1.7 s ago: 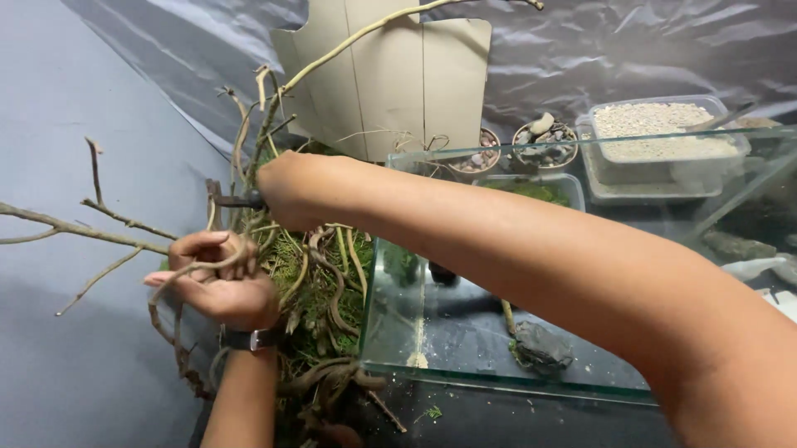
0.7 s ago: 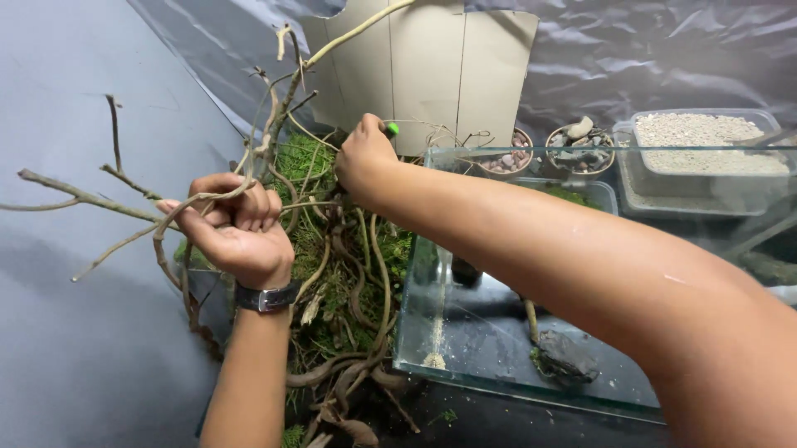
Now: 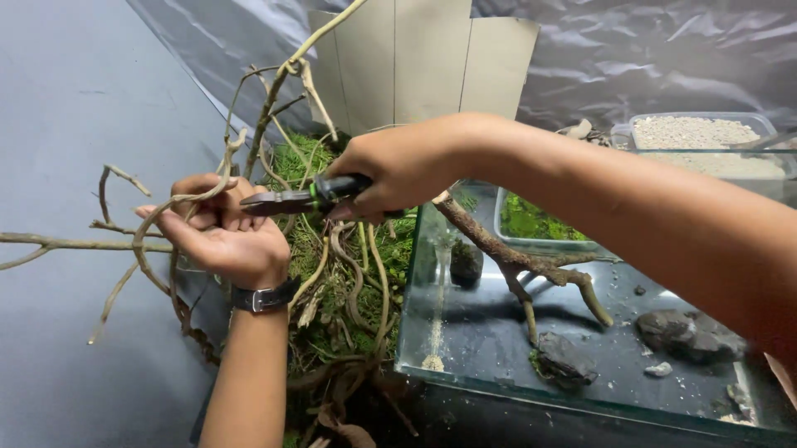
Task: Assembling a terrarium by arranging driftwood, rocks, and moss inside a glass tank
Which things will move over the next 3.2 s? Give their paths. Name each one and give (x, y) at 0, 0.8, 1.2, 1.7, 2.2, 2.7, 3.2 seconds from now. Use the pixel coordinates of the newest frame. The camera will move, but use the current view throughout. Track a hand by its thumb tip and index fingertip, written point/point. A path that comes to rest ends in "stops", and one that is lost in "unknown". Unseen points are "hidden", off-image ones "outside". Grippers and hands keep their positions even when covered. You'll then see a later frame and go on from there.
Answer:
green and black pliers: (309, 197) (311, 156) (312, 144) (282, 118) (315, 131) (329, 127) (320, 129)
twisted woody vine: (139, 243) (135, 240) (131, 232) (132, 229) (128, 229) (120, 231) (110, 227)
left hand: (153, 219)/(219, 192) (149, 218)/(218, 192) (149, 210)/(221, 187) (148, 205)/(222, 182) (145, 207)/(220, 180) (136, 209)/(219, 189) (125, 203)/(214, 179)
right hand: (337, 220)/(352, 223) (402, 115)/(410, 145) (313, 165)/(304, 139) (294, 184)/(281, 161) (291, 184)/(311, 174) (284, 191)/(296, 145) (296, 168)/(296, 136)

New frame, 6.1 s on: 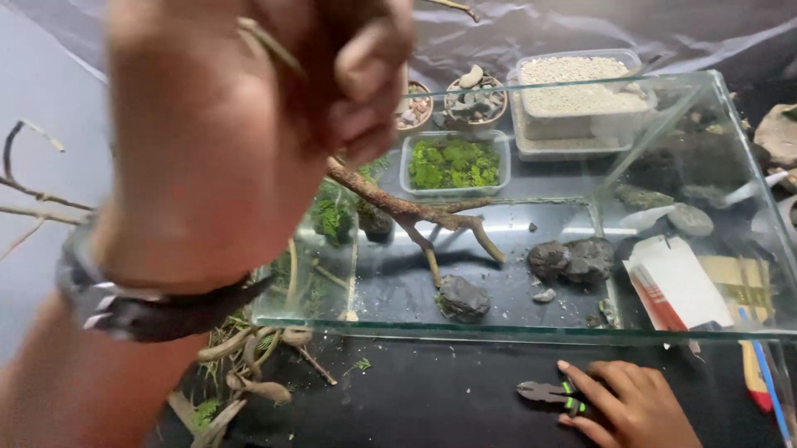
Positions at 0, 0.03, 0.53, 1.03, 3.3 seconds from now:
green and black pliers: (557, 396) (555, 396) (557, 398) (590, 401) (590, 401)
twisted woody vine: (271, 47) (303, 56) (442, 117) (413, 187) (507, 402)
left hand: outside/(81, 202) (80, 29)/(169, 178) (577, 94)/(559, 151) (595, 178)/(539, 209) (405, 419)/(387, 422)
right hand: (565, 420)/(566, 364) (565, 419)/(564, 364) (564, 422)/(562, 359) (653, 284)/(632, 196) (647, 403)/(628, 382)

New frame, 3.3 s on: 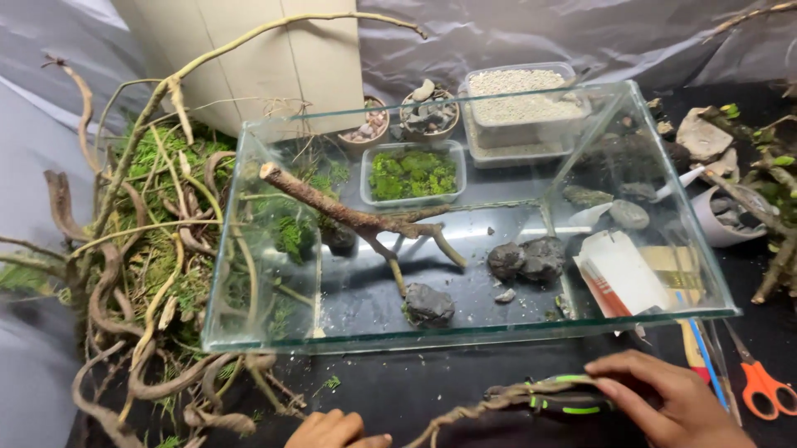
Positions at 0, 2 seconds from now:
left hand: (382, 436)/(363, 441) (270, 355)/(297, 311)
right hand: (607, 393)/(589, 374) (700, 168)/(723, 93)

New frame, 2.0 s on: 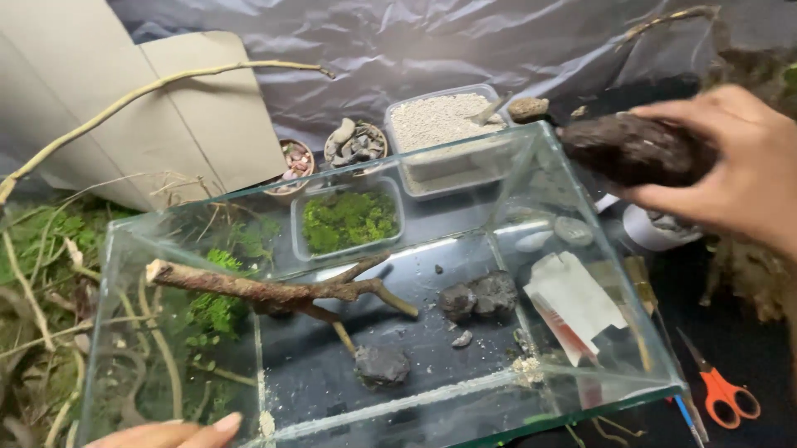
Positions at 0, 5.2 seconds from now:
stacked plastic tubs of white gravel: (448, 133) (522, 115)
right hand: (631, 196)/(640, 119) (565, 129)/(561, 117)

